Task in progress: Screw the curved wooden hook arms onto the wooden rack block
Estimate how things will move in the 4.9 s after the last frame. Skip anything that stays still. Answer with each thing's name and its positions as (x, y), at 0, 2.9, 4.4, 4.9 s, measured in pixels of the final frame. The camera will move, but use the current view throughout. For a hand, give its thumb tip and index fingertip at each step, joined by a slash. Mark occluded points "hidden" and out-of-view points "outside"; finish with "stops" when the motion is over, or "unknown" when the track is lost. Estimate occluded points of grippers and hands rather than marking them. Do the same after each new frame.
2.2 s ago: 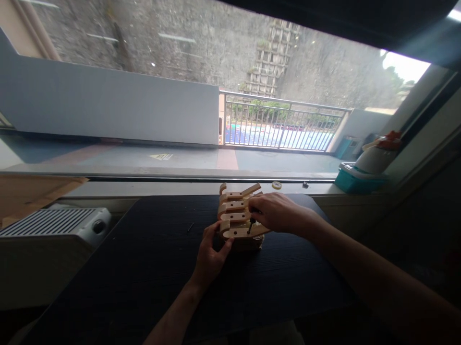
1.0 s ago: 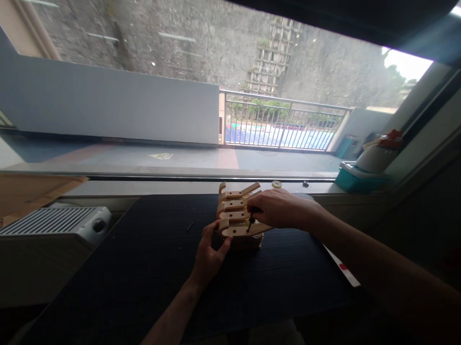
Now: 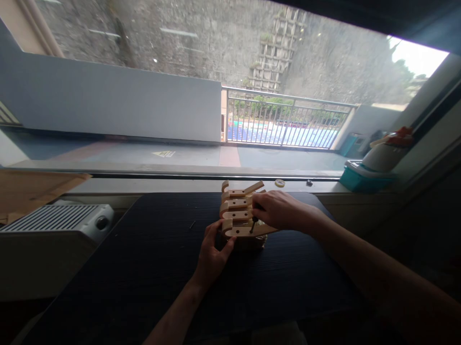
small black-handled screwdriver: (255, 218) hidden (268, 248) (268, 251)
wooden rack block with curved hook arms: (243, 215) (246, 239) stops
left hand: (232, 238)/(225, 221) (231, 275)/(227, 253) (238, 268)/(233, 252) (238, 269)/(234, 251)

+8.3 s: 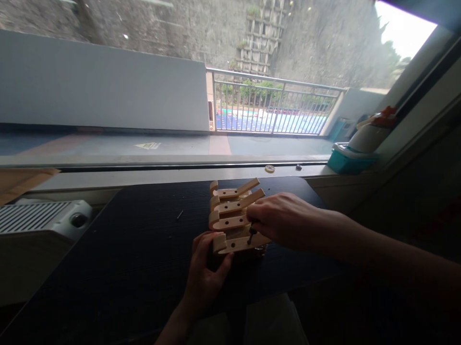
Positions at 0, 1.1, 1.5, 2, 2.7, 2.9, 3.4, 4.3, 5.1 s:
right hand: (255, 226)/(259, 230) (262, 230)/(262, 234) (258, 230)/(257, 234) (262, 231)/(262, 242) (264, 230)/(262, 241) (263, 231)/(265, 237) (260, 234)/(262, 243) (258, 230)/(262, 235) unknown

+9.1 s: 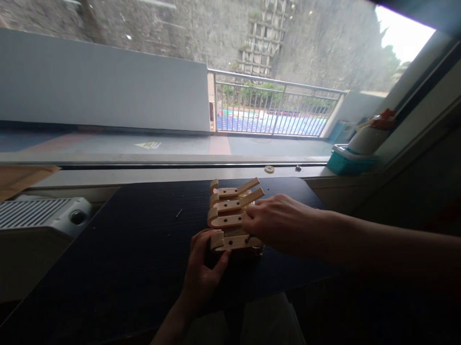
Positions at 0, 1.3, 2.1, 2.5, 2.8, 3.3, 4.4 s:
right hand: (257, 232)/(258, 237) (261, 230)/(269, 235) (256, 236)/(258, 239) (250, 239)/(256, 248) (256, 232)/(261, 239) (251, 235)/(252, 243) (254, 231)/(257, 235)

